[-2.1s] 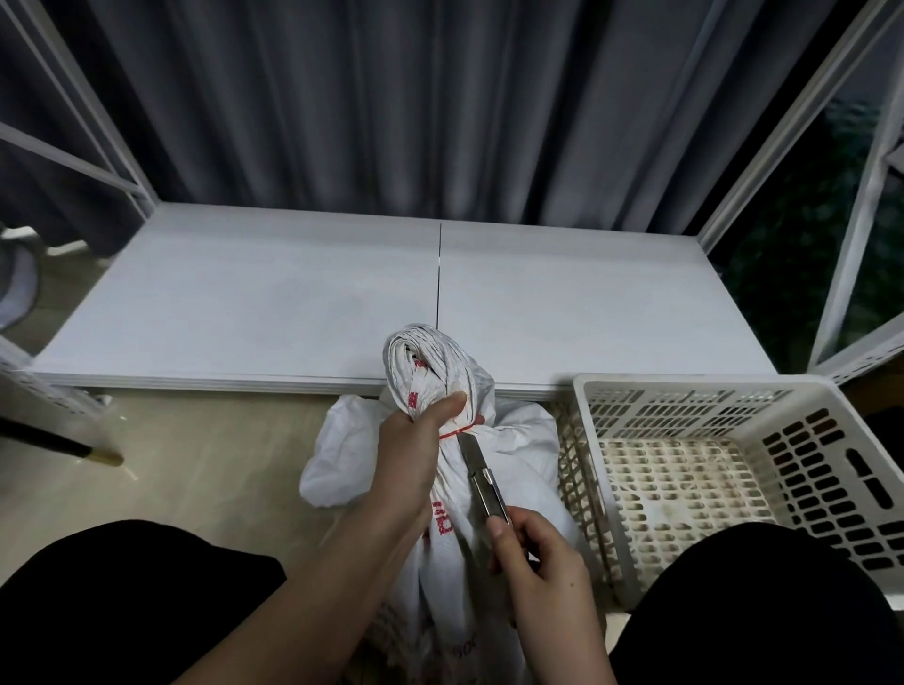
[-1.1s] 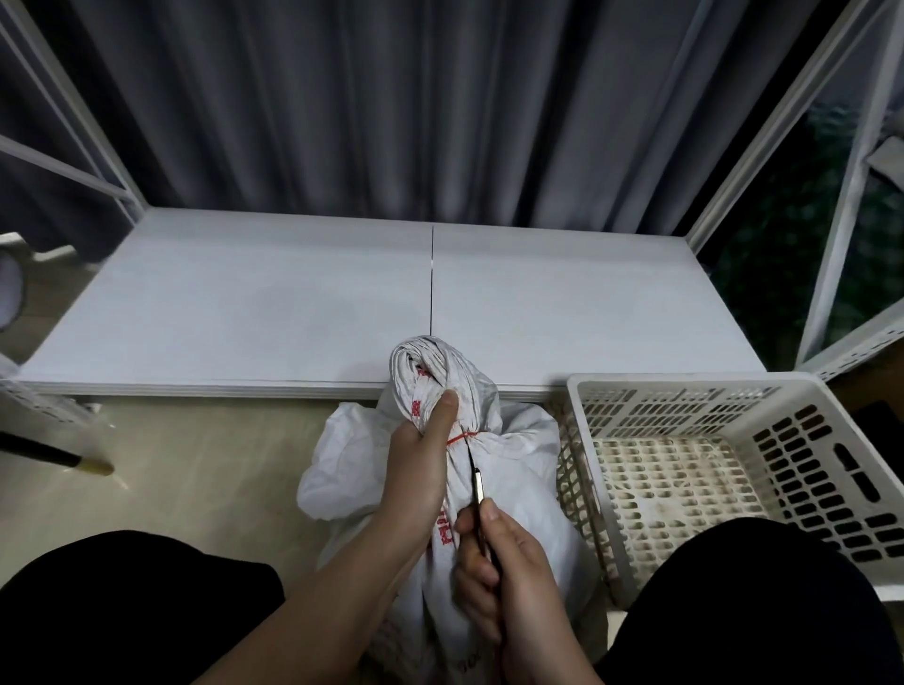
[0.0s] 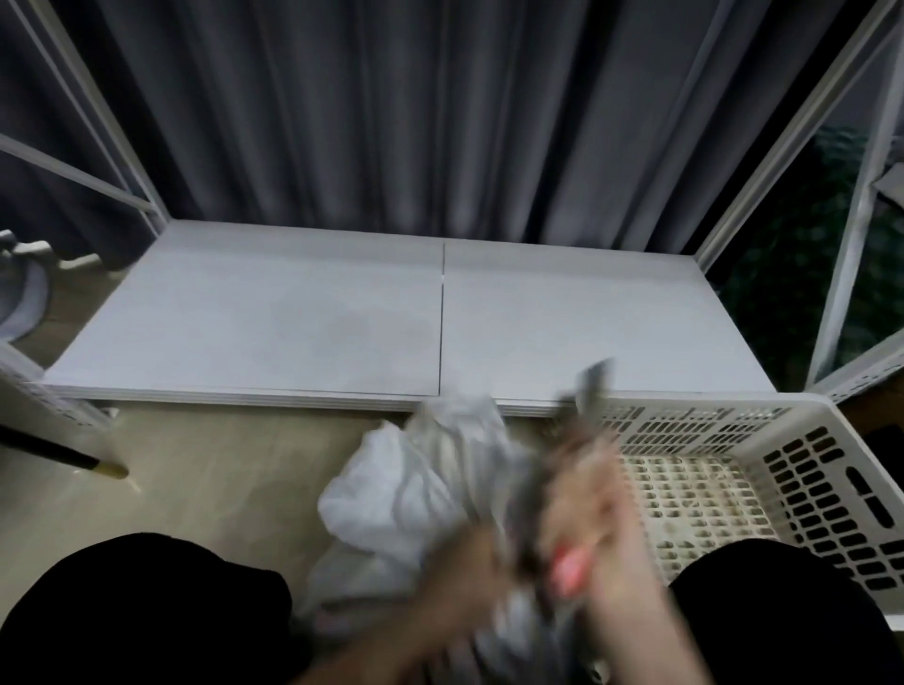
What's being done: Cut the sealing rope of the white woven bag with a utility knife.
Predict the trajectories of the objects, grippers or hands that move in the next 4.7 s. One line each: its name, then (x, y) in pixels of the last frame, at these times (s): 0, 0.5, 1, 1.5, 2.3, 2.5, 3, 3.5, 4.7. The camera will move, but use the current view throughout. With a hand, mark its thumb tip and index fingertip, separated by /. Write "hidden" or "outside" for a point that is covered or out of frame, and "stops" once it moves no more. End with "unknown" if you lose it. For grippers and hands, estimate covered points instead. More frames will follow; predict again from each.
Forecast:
white woven bag with red print: (439, 538) (436, 529) (440, 516) (441, 525) (440, 544) (439, 544) (440, 546) (446, 548) (438, 546)
utility knife: (518, 538) (548, 510) (573, 535) (564, 540) (553, 541) (555, 541) (563, 541) (561, 535) (562, 520)
red sealing tie: hidden hidden hidden hidden (454, 505) (454, 504) (453, 514) (456, 515) (416, 495)

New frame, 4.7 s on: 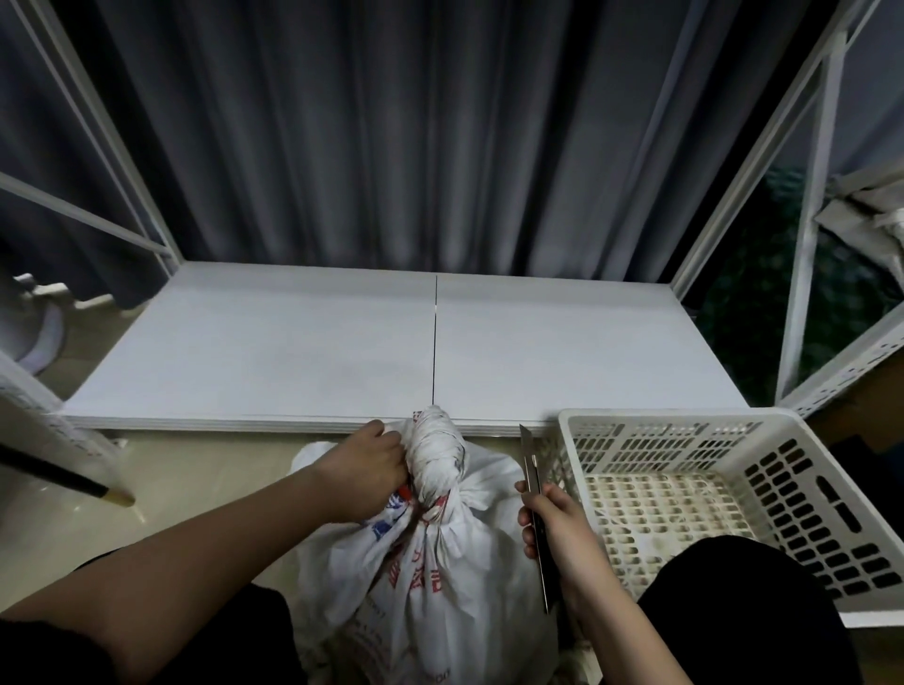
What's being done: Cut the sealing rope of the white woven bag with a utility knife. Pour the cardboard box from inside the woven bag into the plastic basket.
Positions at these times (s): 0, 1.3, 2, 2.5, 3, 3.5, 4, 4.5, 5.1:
utility knife: (538, 520) (531, 525) (512, 536) (542, 626) outside outside outside (282, 657) (294, 657)
red sealing tie: (405, 493) (398, 483) (360, 468) (338, 478) (337, 559) (337, 626) (256, 608) (253, 616) (259, 635)
left hand: (368, 491)/(356, 493) (392, 451)/(391, 459) (355, 449)/(347, 434) (345, 474)/(336, 467) (348, 551)/(338, 533) (372, 618)/(358, 610) (239, 605)/(237, 590) (238, 629)/(233, 622) (250, 645)/(229, 652)
right hand: (521, 495)/(512, 491) (516, 501)/(505, 497) (501, 518)/(492, 512) (520, 582)/(522, 568) (507, 662)/(519, 645) outside outside (275, 664)/(271, 654) (299, 660)/(305, 646)

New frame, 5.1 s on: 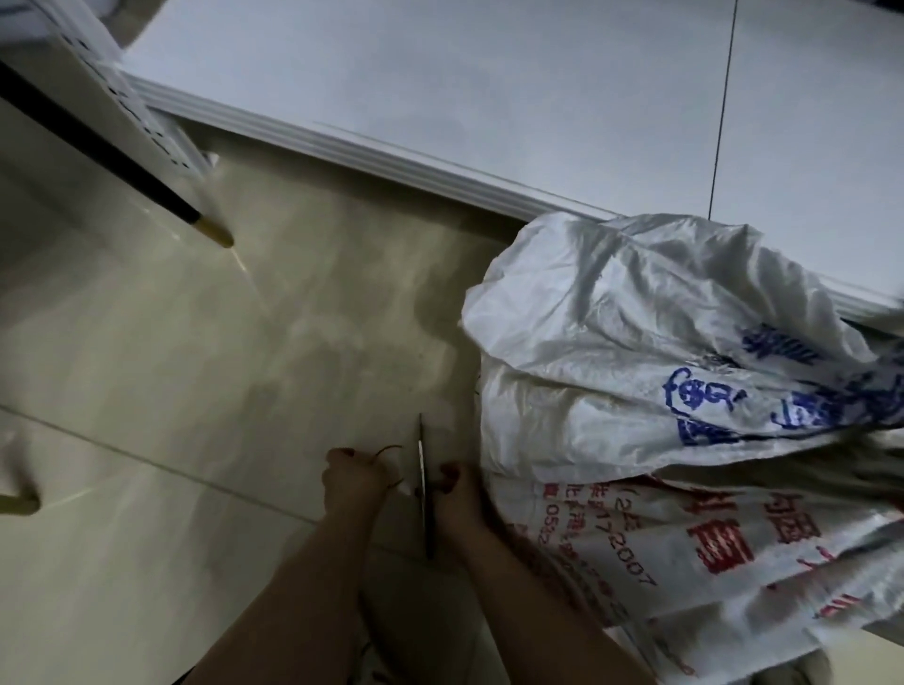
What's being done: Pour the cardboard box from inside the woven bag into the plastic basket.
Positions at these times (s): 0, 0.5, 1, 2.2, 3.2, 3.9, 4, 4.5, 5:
white woven bag with red print: (692, 445) (692, 445) (692, 445) (683, 527) outside hidden hidden hidden hidden
utility knife: (424, 487) (422, 489) (434, 468) hidden outside hidden hidden hidden hidden
left hand: (376, 461)/(349, 456) (377, 463)/(359, 461) (395, 458)/(379, 460) outside/(872, 349) unknown
right hand: (430, 493)/(434, 476) (429, 499)/(412, 490) (427, 491)/(432, 466) outside unknown

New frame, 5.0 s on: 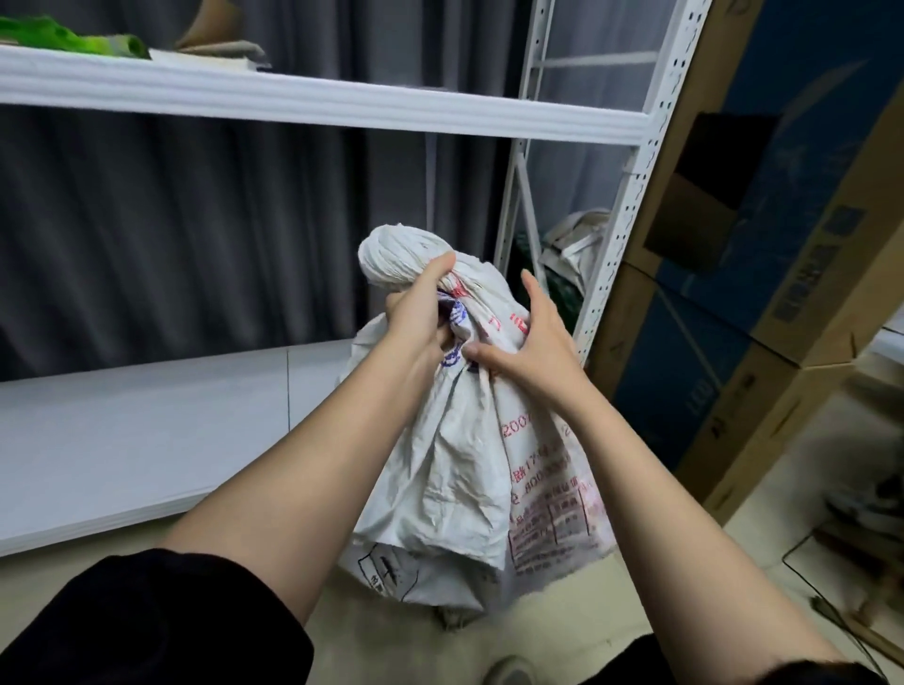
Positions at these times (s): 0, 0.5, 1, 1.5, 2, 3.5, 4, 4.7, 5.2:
white woven bag with red print: (473, 445) (495, 485) (551, 485) (577, 501) (581, 517) (585, 487) (655, 453) (658, 453) (625, 440)
left hand: (459, 259)/(447, 278) (494, 360)/(450, 306) (361, 316)/(354, 280) (382, 340)/(344, 328) (443, 319)/(423, 344) (453, 394)/(448, 412) (485, 407)/(456, 373) (498, 416)/(506, 427) (484, 428)/(437, 357)
right hand: (461, 345)/(517, 271) (482, 322)/(488, 312) (549, 340)/(560, 346) (555, 364)/(569, 364) (512, 382)/(512, 379) (580, 354)/(595, 361) (628, 305)/(655, 308) (538, 307)/(559, 301) (485, 359)/(490, 337)

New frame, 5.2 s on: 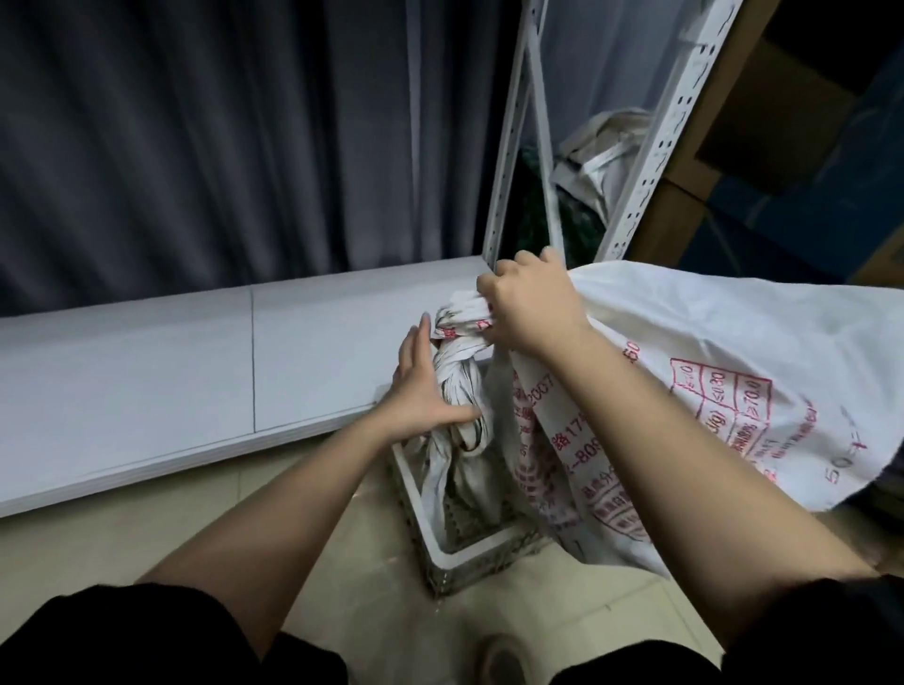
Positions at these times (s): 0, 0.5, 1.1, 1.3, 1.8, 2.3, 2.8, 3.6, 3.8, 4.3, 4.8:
white woven bag with red print: (650, 410) (564, 391) (517, 385) (518, 383) (539, 327) (524, 391) (461, 443) (473, 415) (470, 399) (519, 359) (541, 361)
left hand: (478, 409)/(417, 313) (440, 348)/(434, 327) (397, 393)/(405, 359) (396, 393)/(409, 350) (447, 402)/(428, 382) (470, 500)/(468, 469) (415, 254)/(408, 289) (418, 271)/(435, 267) (391, 245)/(414, 240) (310, 241)/(309, 236) (312, 207)/(321, 205)
right hand: (481, 320)/(489, 288) (709, 277)/(770, 234) (609, 319)/(650, 338) (607, 318)/(597, 339) (634, 178)/(625, 215) (504, 255)/(516, 276) (467, 312)/(484, 325) (590, 427)/(597, 455) (600, 417)/(605, 427) (740, 165)/(722, 175) (793, 164)/(775, 168)

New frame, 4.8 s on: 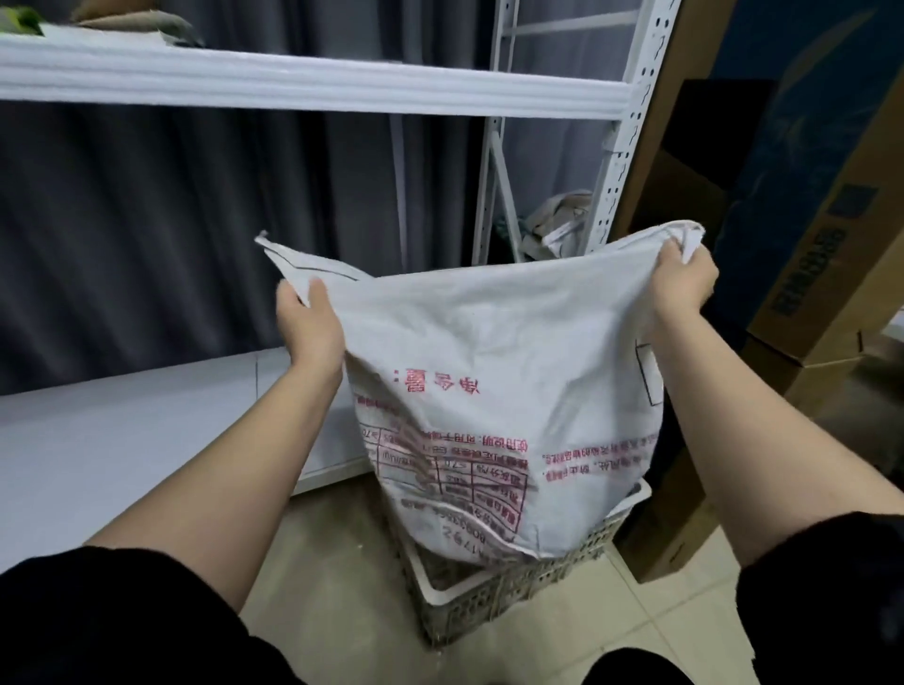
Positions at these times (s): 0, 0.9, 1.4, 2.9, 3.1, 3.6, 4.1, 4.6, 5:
white woven bag with red print: (501, 403) (473, 423) (459, 436) (532, 358) (535, 367) (534, 346) (534, 394) (509, 395) (516, 393)
left hand: (317, 292)/(323, 290) (386, 270)/(393, 264) (446, 293)/(454, 285) (443, 296)/(445, 309) (453, 324)/(455, 338) (465, 300)/(460, 322) (541, 390)/(471, 330) (465, 306)/(458, 302) (501, 312)/(504, 313)
right hand: (673, 246)/(666, 247) (509, 359)/(574, 255) (519, 359)/(508, 360) (610, 221)/(586, 214) (582, 216)/(563, 213) (598, 167)/(580, 156) (548, 220)/(532, 223) (492, 283)/(539, 210) (537, 333)/(547, 319)

